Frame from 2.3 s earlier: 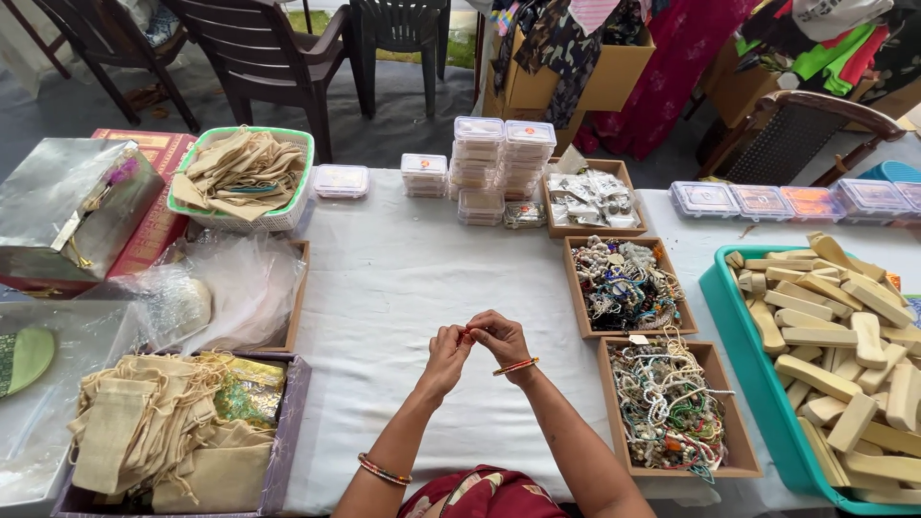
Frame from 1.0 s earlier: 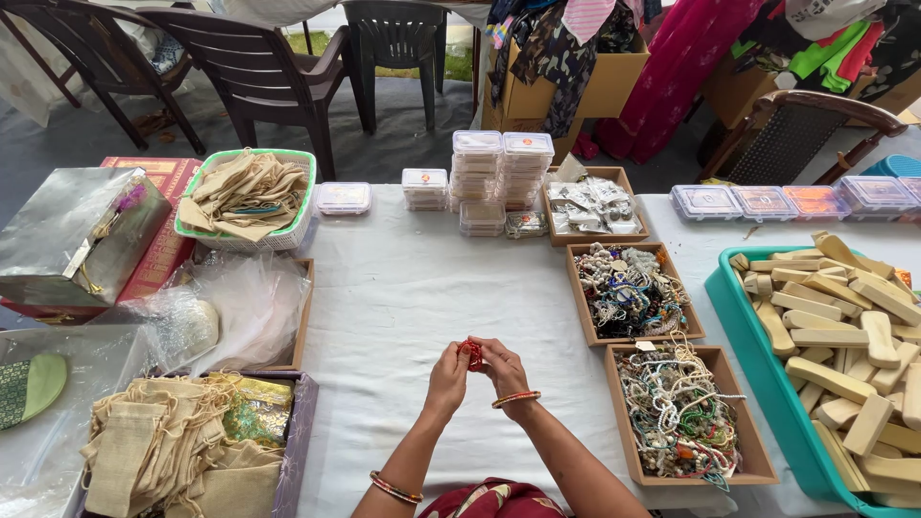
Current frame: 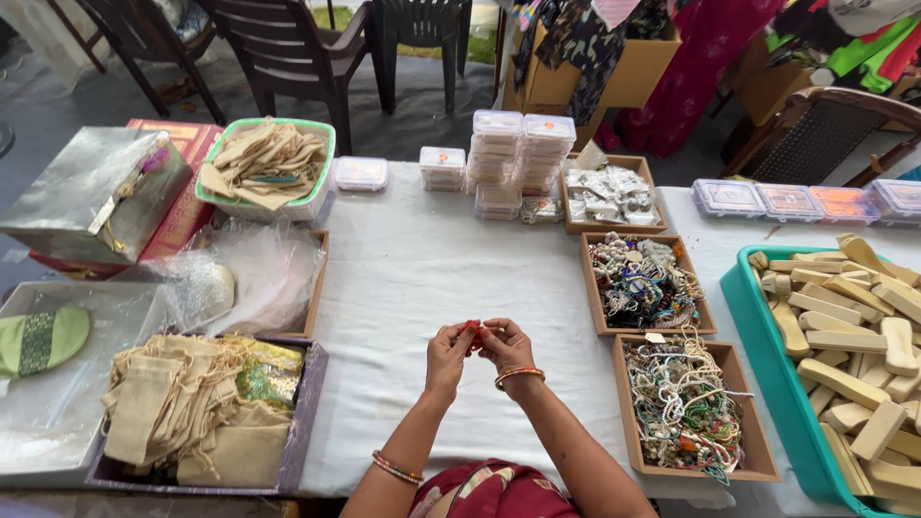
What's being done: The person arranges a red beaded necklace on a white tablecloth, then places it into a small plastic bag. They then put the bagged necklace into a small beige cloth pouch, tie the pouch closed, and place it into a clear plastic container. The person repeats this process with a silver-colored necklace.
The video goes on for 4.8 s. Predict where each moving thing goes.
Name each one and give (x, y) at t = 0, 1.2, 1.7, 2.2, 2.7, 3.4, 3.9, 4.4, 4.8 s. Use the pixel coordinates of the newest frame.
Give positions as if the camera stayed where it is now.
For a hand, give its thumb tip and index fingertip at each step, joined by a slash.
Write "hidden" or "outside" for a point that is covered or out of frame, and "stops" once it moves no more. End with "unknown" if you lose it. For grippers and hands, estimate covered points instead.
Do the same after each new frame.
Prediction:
red beaded necklace: (473, 335) (444, 342) (463, 348) (467, 352) (466, 354) (466, 356) (473, 354) (465, 358) (468, 363)
small clear plastic bag: hidden hidden hidden hidden hidden (414, 314) (417, 306) (448, 325) (455, 342)
left hand: (473, 325)/(479, 326) (441, 330)/(443, 328) (360, 276)/(360, 277) (301, 254)/(294, 251) (271, 252)/(271, 246) (397, 283)/(402, 277) (424, 345)/(426, 336) (443, 337)/(440, 327) (444, 331)/(446, 330)
right hand: (485, 329)/(484, 324) (452, 333)/(446, 322) (470, 342)/(467, 336) (473, 346)/(469, 341) (472, 348)/(468, 343) (474, 350)/(470, 346) (480, 348)/(475, 343) (469, 355)/(463, 341) (473, 358)/(466, 354)

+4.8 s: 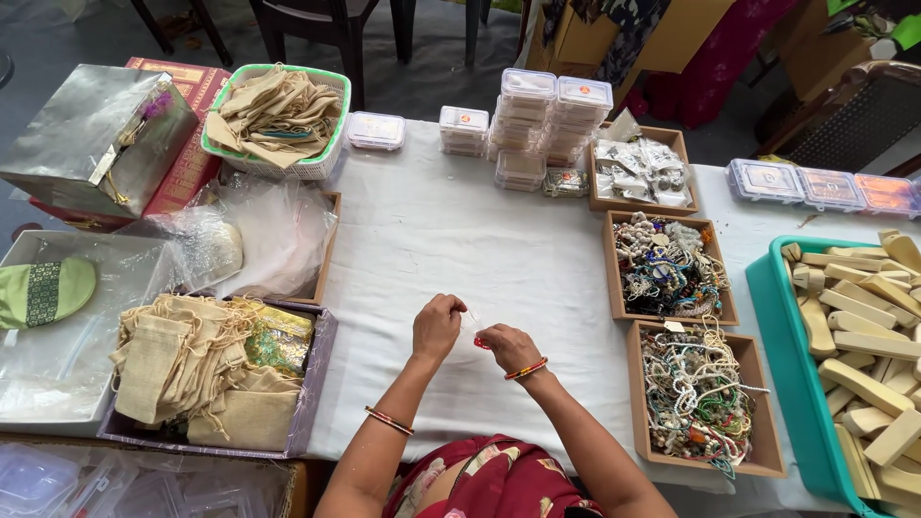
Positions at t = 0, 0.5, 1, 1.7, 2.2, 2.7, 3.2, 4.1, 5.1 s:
red beaded necklace: (481, 344) (480, 309) (480, 318) (479, 329) (511, 281) (501, 268) (501, 284) (501, 317) (474, 331)
small clear plastic bag: (469, 322) (478, 321) (483, 318) (478, 327) (511, 283) (495, 276) (498, 274) (495, 312) (490, 317)
left hand: (459, 310)/(461, 310) (485, 319)/(486, 310) (476, 320)/(490, 307) (480, 306)/(485, 294) (470, 310)/(461, 291) (481, 339)/(476, 303) (477, 334)/(476, 321) (472, 305)/(474, 293) (468, 311)/(469, 312)
right hand: (486, 339)/(479, 334) (496, 314)/(486, 307) (493, 327)/(483, 325) (486, 338)/(486, 331) (503, 296)/(505, 294) (494, 297)/(511, 264) (484, 300)/(497, 266) (503, 300)/(496, 298) (519, 296)/(514, 293)

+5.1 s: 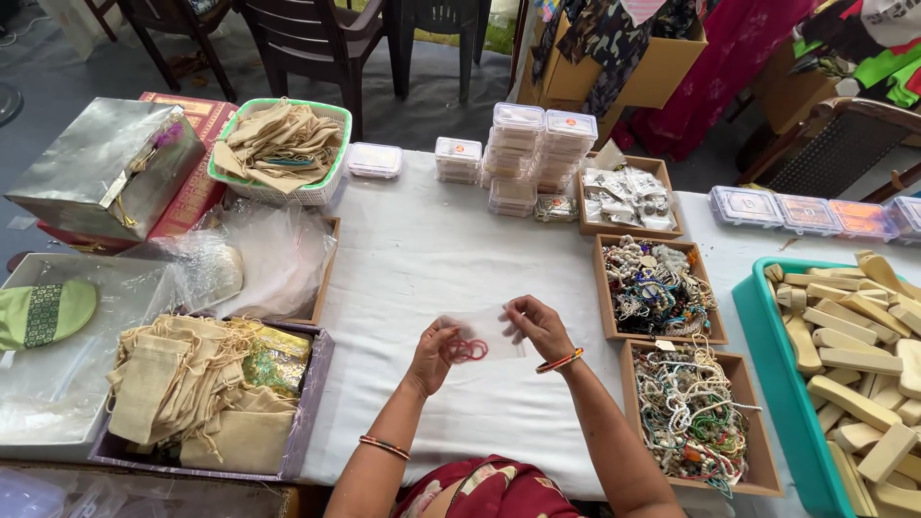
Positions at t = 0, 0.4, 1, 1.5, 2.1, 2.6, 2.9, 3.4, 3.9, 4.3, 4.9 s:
red beaded necklace: (465, 350) (471, 351) (470, 325) (490, 338) (486, 339) (492, 340) (485, 343) stops
small clear plastic bag: (481, 335) (485, 343) (477, 317) (486, 312) (479, 333) (483, 337) (476, 343) (473, 346) (473, 346) (477, 350) (486, 353)
small beige drawstring pouch: (142, 386) (142, 386) (142, 386) (142, 386) (142, 386) (142, 386) (142, 386) (142, 386) (135, 374) (159, 323) (399, 290)
left hand: (459, 329)/(460, 330) (459, 326)/(466, 320) (478, 321)/(468, 315) (466, 324)/(465, 313) (463, 321)/(470, 318) (466, 320)/(469, 319) (444, 342)/(434, 317) (267, 350)/(250, 344) (165, 367)/(155, 370) (180, 337)/(177, 336) (431, 338)/(427, 322)
right hand: (509, 313)/(503, 311) (503, 328)/(503, 317) (484, 319)/(488, 312) (500, 318)/(496, 316) (508, 334)/(492, 318) (499, 328)/(494, 329) (490, 343)/(500, 310) (473, 373)/(486, 333) (472, 375)/(483, 336) (480, 363)/(495, 327) (515, 360)/(510, 355)

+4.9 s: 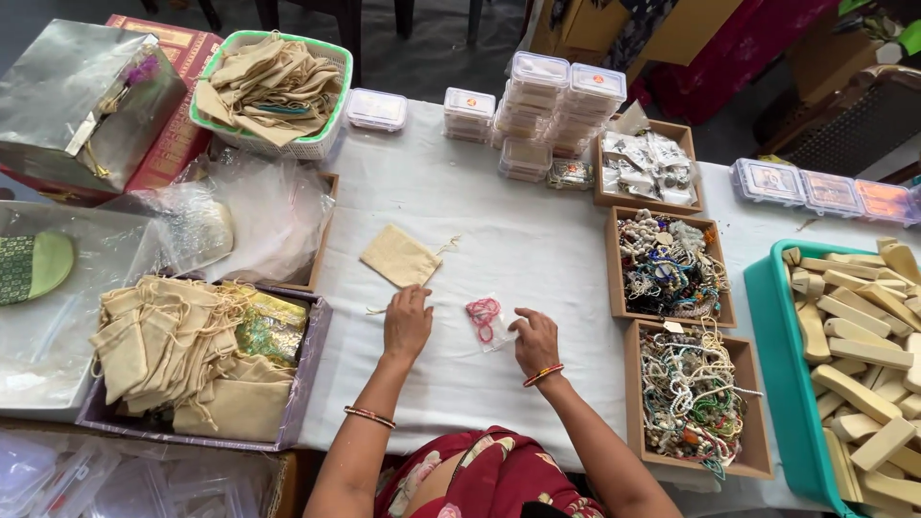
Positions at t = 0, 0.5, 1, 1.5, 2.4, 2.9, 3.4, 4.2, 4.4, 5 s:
small beige drawstring pouch: (400, 258) (413, 259) (437, 273) (442, 281) (455, 292) (467, 292) (470, 293) (472, 298) stops
left hand: (431, 309)/(428, 292) (429, 281)/(426, 278) (454, 306)/(457, 297) (460, 316)/(462, 295) (474, 327)/(485, 315) (467, 320)/(454, 303) (469, 325)/(467, 314) (468, 328)/(471, 321) (467, 332)/(468, 317) (469, 333)/(452, 304)
right hand: (515, 333)/(510, 329) (484, 314)/(499, 305) (490, 302)/(495, 291) (472, 314)/(476, 301) (484, 322)/(494, 306) (482, 315)/(489, 302) (483, 322)/(505, 311) (486, 321)/(478, 309) (485, 311)/(483, 309) (476, 320)/(478, 306)

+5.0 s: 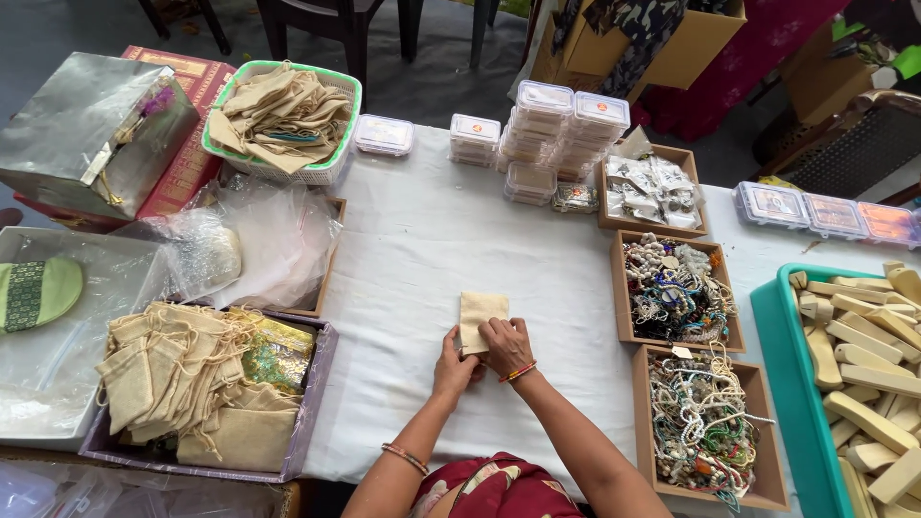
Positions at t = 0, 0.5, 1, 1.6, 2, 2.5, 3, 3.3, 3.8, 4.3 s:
left hand: (473, 357)/(456, 327) (453, 333)/(458, 332) (486, 361)/(481, 337) (481, 364)/(484, 347) (486, 363)/(490, 334) (478, 349)/(474, 342) (460, 332)/(464, 328) (458, 349)/(462, 335) (471, 339)/(466, 333) (475, 304)/(468, 308)
right hand: (480, 344)/(482, 330) (518, 343)/(515, 345) (521, 342)/(526, 322) (504, 331)/(495, 319) (498, 330)/(489, 316) (501, 342)/(504, 340) (506, 338)/(501, 334) (504, 349)/(502, 340) (502, 338)/(505, 332) (507, 322)/(504, 309)

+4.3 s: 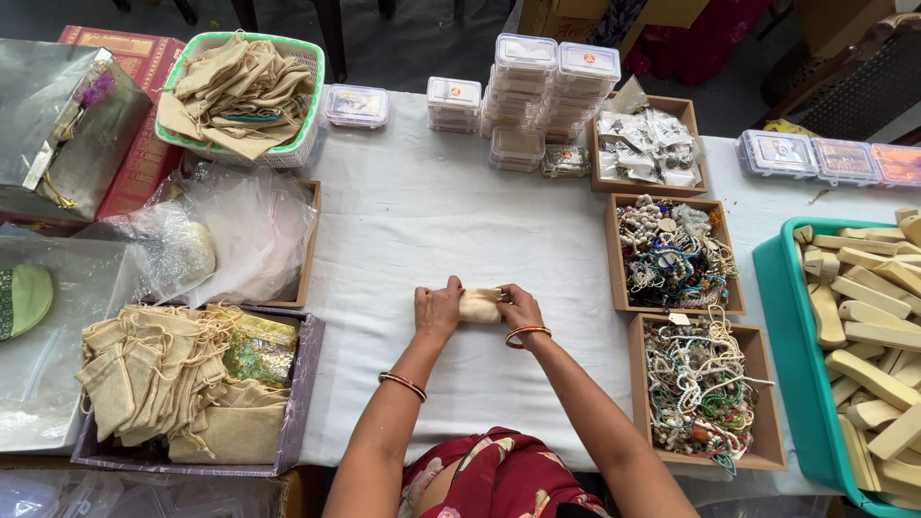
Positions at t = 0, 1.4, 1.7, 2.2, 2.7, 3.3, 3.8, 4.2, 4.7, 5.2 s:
small beige drawstring pouch: (479, 305) (479, 317) (477, 330) (477, 334) (465, 327) (480, 329) (463, 329) (472, 326) (469, 330) (475, 323)
left hand: (462, 288)/(456, 293) (470, 313)/(467, 291) (477, 337)/(467, 326) (476, 339)/(481, 309) (469, 325)/(460, 292) (471, 308)/(473, 317) (472, 328)/(468, 303) (467, 334)/(460, 297) (467, 337)/(468, 306) (469, 335)/(467, 302)
right hand: (498, 304)/(495, 291) (493, 314)/(494, 306) (495, 311)/(493, 299) (495, 306)/(486, 298) (466, 323)/(464, 292) (481, 331)/(477, 312) (470, 329)/(467, 298) (472, 295)/(481, 265) (464, 356)/(476, 310) (491, 297)/(482, 304)

